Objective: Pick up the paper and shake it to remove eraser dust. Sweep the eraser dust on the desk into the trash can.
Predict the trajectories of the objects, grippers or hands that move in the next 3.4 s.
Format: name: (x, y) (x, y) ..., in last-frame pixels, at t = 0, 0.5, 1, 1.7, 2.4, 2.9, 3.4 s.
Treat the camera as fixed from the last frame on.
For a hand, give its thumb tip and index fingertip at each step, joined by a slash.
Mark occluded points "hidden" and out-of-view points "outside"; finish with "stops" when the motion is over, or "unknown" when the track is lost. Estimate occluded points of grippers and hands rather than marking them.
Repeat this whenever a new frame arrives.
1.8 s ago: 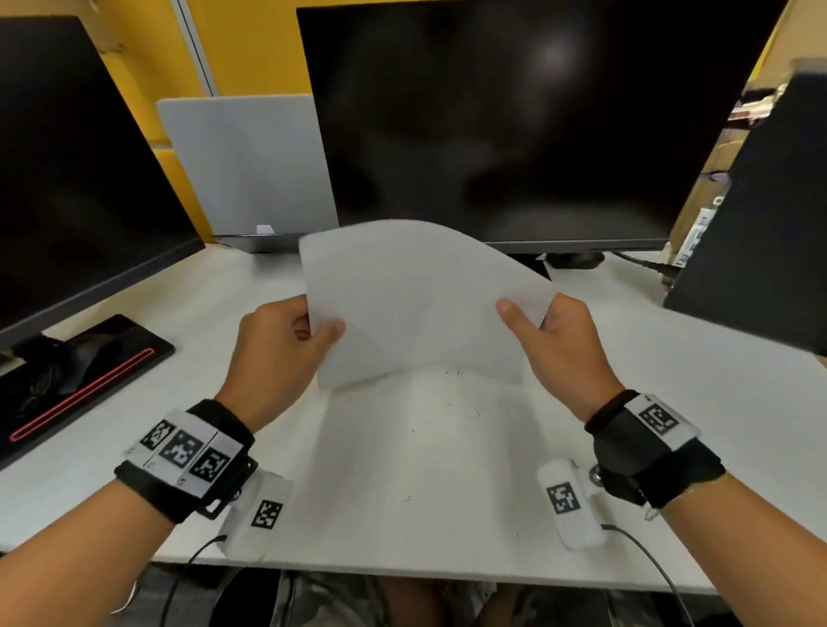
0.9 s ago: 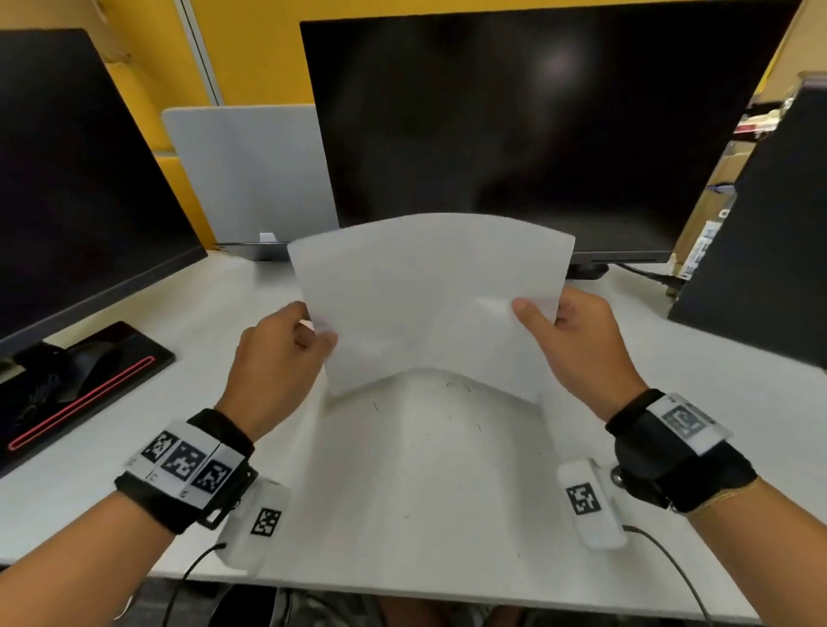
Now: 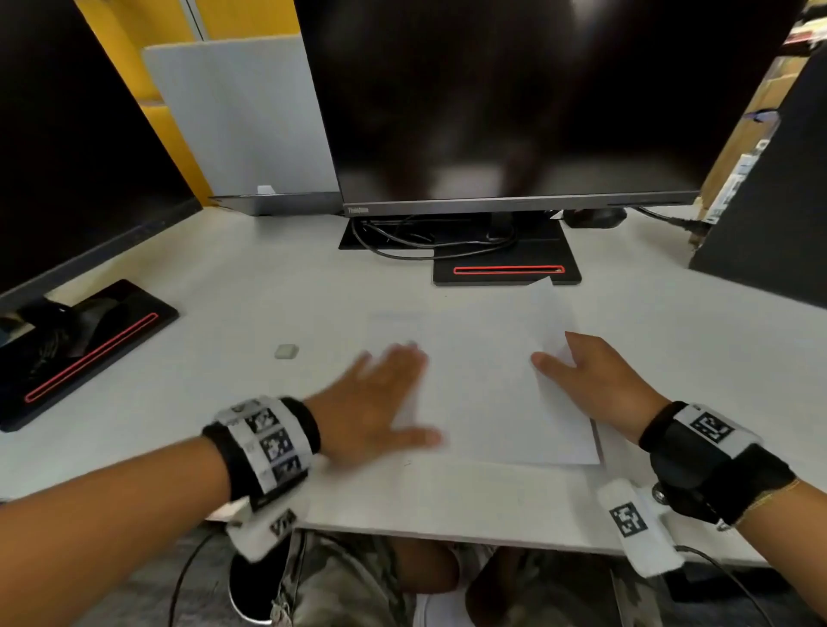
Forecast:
white sheet of paper: (481, 381) (486, 377) (686, 323) (763, 376) stops
small white eraser: (286, 350) (366, 332) (447, 313) (690, 366) (662, 372) stops
left hand: (435, 432)/(416, 355) (296, 350)/(327, 306) (444, 321)/(449, 310) (671, 360)/(672, 337) outside (289, 597)/(316, 591) (292, 592)/(319, 583)
right hand: (536, 350)/(551, 375) (542, 346)/(539, 358) (782, 366)/(779, 352) outside (361, 428)/(427, 382) (456, 460)/(531, 417) (330, 419)/(390, 366)

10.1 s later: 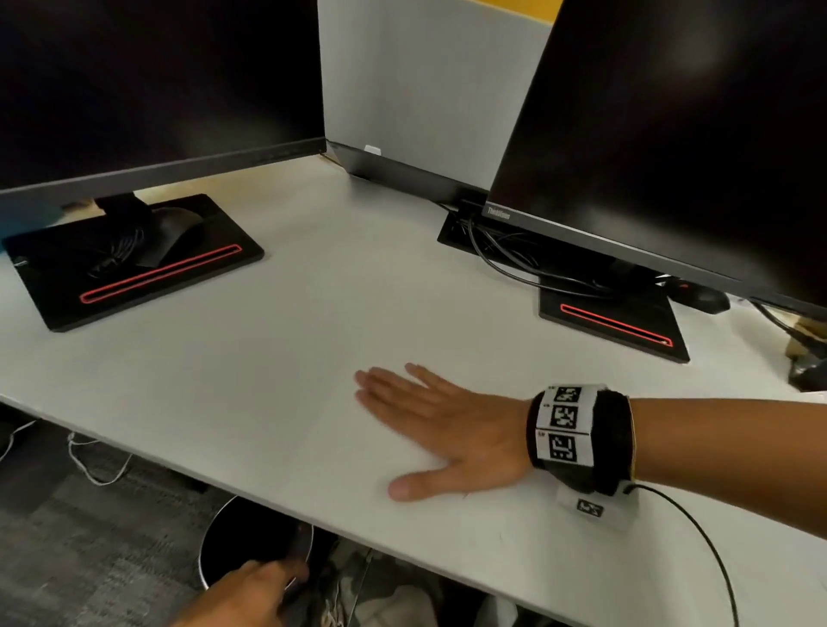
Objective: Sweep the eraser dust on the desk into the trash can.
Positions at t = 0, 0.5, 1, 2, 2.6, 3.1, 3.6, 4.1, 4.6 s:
left hand: (295, 591)/(309, 558) (287, 593)/(310, 566) (279, 603)/(320, 569) (289, 609)/(323, 587) (288, 610)/(325, 602) (279, 610)/(322, 588) (279, 607)/(323, 588) (284, 609)/(326, 596) (277, 615)/(319, 583)
right hand: (396, 487)/(366, 392) (394, 382)/(405, 313) (400, 371)/(436, 314) (273, 478)/(367, 414) (322, 470)/(415, 418) (468, 426)/(550, 402) (415, 395)/(471, 362) (284, 415)/(356, 370) (390, 420)/(449, 360)

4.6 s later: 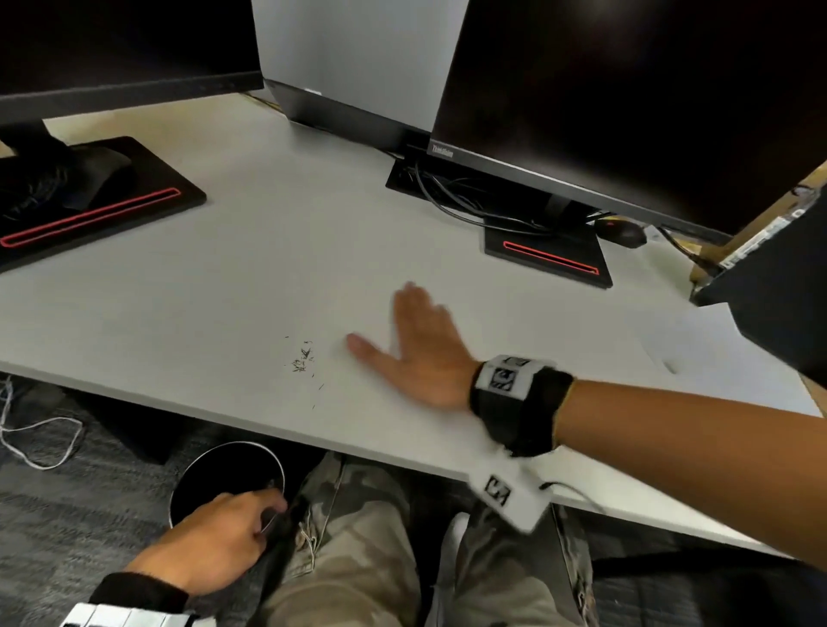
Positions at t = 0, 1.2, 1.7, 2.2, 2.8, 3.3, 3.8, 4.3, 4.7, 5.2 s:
black trash can with silver rim: (227, 487) (227, 487) (227, 487) (227, 487) (227, 487) (224, 513) (252, 468) (262, 475) (247, 498) (238, 503)
dark eraser dust: (302, 359) (305, 359) (291, 374) (290, 377) (290, 377) (290, 377) (290, 377) (285, 376) (266, 408) hidden
left hand: (258, 536)/(295, 507) (254, 528)/(289, 510) (241, 538)/(275, 512) (236, 538)/(270, 511) (218, 457)/(204, 443) (239, 532)/(209, 527) (228, 476)/(214, 461) (212, 528)/(217, 438) (185, 569)/(206, 473) (177, 578)/(196, 479)
right hand: (352, 340)/(404, 292) (314, 355)/(353, 285) (275, 359)/(304, 277) (300, 367)/(341, 293) (373, 282)/(389, 247) (371, 287)/(382, 247) (369, 286)/(382, 249) (300, 375)/(332, 305) (250, 440)/(286, 341) (239, 441)/(277, 343)

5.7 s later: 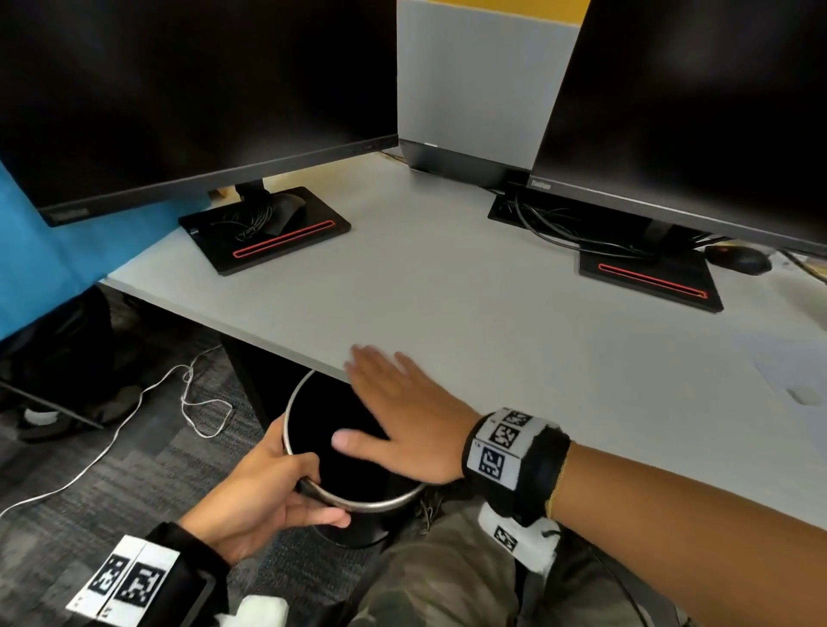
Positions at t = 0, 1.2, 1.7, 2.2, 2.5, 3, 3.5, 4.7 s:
left hand: (321, 485)/(338, 425) (325, 480)/(341, 418) (323, 466)/(338, 416) (325, 463)/(335, 417) (319, 471)/(333, 413) (324, 474)/(339, 418) (332, 462)/(341, 415) (354, 446)/(328, 446)
right hand: (343, 434)/(351, 362) (373, 398)/(398, 339) (339, 451)/(336, 383) (320, 426)/(339, 345) (358, 380)/(391, 320) (375, 424)/(396, 357) (345, 484)/(324, 426) (560, 323)/(562, 285)

